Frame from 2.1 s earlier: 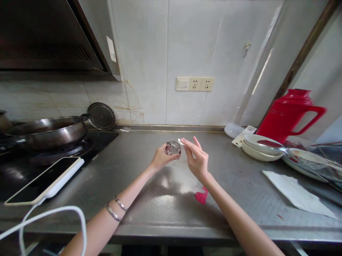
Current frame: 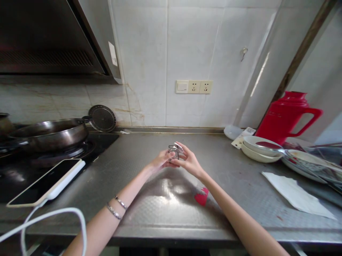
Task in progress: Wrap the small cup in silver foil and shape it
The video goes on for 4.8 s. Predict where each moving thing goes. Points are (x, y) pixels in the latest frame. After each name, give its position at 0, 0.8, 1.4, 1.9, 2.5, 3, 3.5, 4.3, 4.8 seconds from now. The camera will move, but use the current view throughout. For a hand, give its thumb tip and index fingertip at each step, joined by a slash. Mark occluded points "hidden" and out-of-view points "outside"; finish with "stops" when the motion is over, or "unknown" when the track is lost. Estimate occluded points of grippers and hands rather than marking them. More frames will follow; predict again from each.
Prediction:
small folded white tissue: (178, 145) (180, 146) (175, 150) (170, 156) (175, 150) (175, 151) (177, 148) (178, 146) (171, 155)
left hand: (175, 152)/(179, 152) (181, 165)/(174, 145) (182, 165)/(175, 146) (177, 160)/(169, 145) (183, 165)/(176, 147) (180, 159)/(171, 146) (183, 165)/(176, 147) (182, 161)/(173, 148) (178, 160)/(172, 148)
right hand: (172, 161)/(175, 143) (181, 148)/(176, 146) (179, 155)/(171, 148) (176, 161)/(166, 154) (178, 155)/(171, 148) (180, 155)/(172, 149) (179, 152)/(173, 148) (181, 151)/(176, 146) (175, 159)/(167, 156)

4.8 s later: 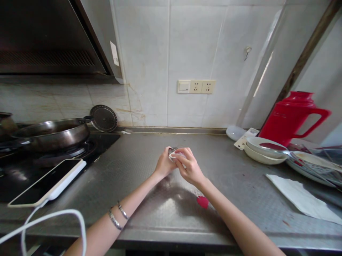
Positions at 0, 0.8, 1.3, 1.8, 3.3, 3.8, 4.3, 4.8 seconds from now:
small shiny cup: (173, 153) (175, 156) (176, 154) (175, 154) (177, 154) (178, 156) stops
small folded white tissue: (173, 156) (176, 152) (182, 150) (181, 150) (183, 145) (183, 148) (177, 151) (178, 151)
left hand: (180, 161)/(173, 149) (185, 165)/(178, 151) (186, 162)/(177, 151) (186, 161)/(177, 151) (184, 170)/(171, 140) (185, 167)/(176, 146) (185, 169)/(179, 148) (183, 169)/(178, 149)
right hand: (177, 160)/(169, 157) (180, 158)/(172, 158) (184, 152)/(179, 153) (184, 154)/(177, 152) (180, 149)/(177, 148) (184, 148)/(180, 149) (182, 155)/(175, 151) (183, 152)/(176, 150)

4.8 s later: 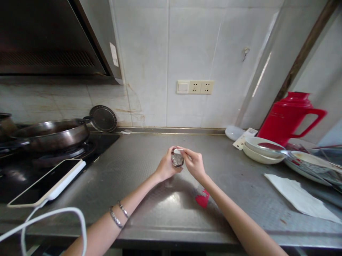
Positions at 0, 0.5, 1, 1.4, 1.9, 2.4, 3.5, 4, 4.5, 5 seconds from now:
small shiny cup: (177, 159) (176, 158) (177, 158) (176, 158) (174, 155) (174, 157) (177, 156) (174, 153) (175, 153) (172, 152)
small folded white tissue: (177, 151) (175, 151) (182, 145) (177, 151) (176, 152) (174, 152) (181, 148) (178, 150) (180, 148) (172, 157)
left hand: (182, 169)/(177, 149) (182, 168)/(177, 149) (182, 169)/(177, 150) (184, 168)/(177, 149) (182, 165)/(173, 149) (182, 167)/(175, 150) (187, 166)/(178, 150) (184, 161)/(176, 151) (184, 161)/(176, 151) (178, 161)/(171, 147)
right hand: (182, 152)/(176, 150) (181, 156)/(173, 152) (186, 149)/(180, 145) (181, 154)/(173, 151) (181, 155)/(173, 151) (179, 156)/(171, 154) (185, 150)/(179, 150) (183, 154)/(176, 153) (185, 151)/(178, 149) (176, 161)/(168, 161)

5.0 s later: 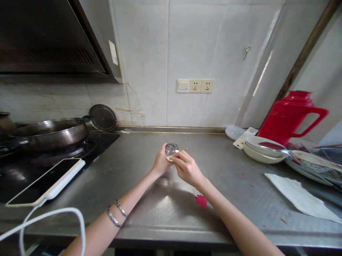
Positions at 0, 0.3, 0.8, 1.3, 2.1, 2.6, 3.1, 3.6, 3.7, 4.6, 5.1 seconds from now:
small folded white tissue: (172, 156) (177, 149) (173, 156) (176, 152) (180, 147) (175, 145) (178, 143) (182, 146) (182, 146) (178, 148) (179, 149)
left hand: (178, 160)/(171, 146) (181, 161)/(174, 148) (178, 161)/(171, 146) (182, 165)/(174, 148) (184, 164)/(175, 147) (183, 158)/(181, 152) (181, 172)/(171, 139) (183, 167)/(176, 146) (184, 169)/(177, 147) (184, 165)/(174, 146) (182, 165)/(174, 146)
right hand: (176, 161)/(167, 160) (182, 155)/(174, 151) (178, 158)/(171, 157) (180, 154)/(174, 153) (185, 151)/(178, 148) (178, 166)/(174, 144) (174, 159)/(176, 144) (182, 146)/(176, 148) (182, 147)/(178, 149) (182, 151)/(176, 150) (183, 152)/(177, 152)

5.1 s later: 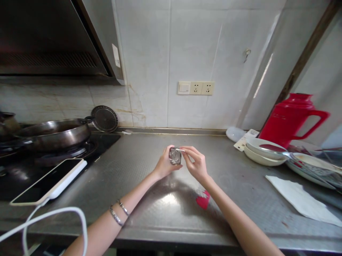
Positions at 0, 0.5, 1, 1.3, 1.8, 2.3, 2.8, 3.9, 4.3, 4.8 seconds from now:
small folded white tissue: (180, 150) (176, 152) (178, 150) (176, 152) (182, 147) (178, 152) (181, 149) (179, 148) (176, 151) (170, 156)
left hand: (182, 166)/(175, 148) (181, 169)/(178, 150) (183, 169)/(180, 150) (182, 169)/(178, 151) (185, 168)/(178, 150) (184, 164)/(176, 150) (184, 162)/(175, 149) (184, 162)/(175, 149) (184, 165)/(177, 150) (178, 161)/(173, 149)
right hand: (184, 153)/(178, 153) (180, 156)/(174, 156) (184, 153)/(177, 152) (181, 157)/(175, 158) (186, 152)/(181, 151) (181, 158)/(175, 157) (185, 154)/(179, 151) (184, 154)/(177, 148) (182, 154)/(175, 150) (177, 162)/(167, 160)

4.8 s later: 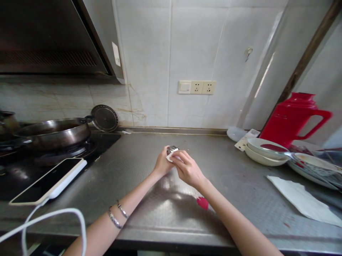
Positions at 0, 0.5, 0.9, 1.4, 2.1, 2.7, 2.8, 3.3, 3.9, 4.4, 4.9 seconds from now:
small shiny cup: (172, 151) (174, 155) (175, 153) (173, 152) (174, 151) (175, 153) (175, 154) (178, 153) (175, 156) (177, 158) (174, 156)
small folded white tissue: (170, 156) (175, 151) (179, 150) (176, 152) (177, 150) (177, 144) (176, 144) (179, 145) (182, 146) (178, 149) (175, 152)
left hand: (178, 160)/(173, 148) (182, 162)/(175, 150) (183, 160)/(176, 150) (183, 156)/(176, 151) (184, 157)/(176, 149) (184, 155)/(179, 149) (184, 156)/(180, 151) (181, 176)/(176, 140) (183, 168)/(176, 145) (182, 168)/(178, 148) (181, 165)/(174, 146)
right hand: (177, 162)/(167, 160) (182, 158)/(172, 155) (184, 154)/(176, 151) (182, 157)/(175, 153) (183, 156)/(176, 152) (178, 166)/(176, 143) (174, 168)/(176, 143) (174, 161)/(178, 144) (183, 147)/(178, 148) (183, 153)/(177, 151) (179, 158)/(172, 153)

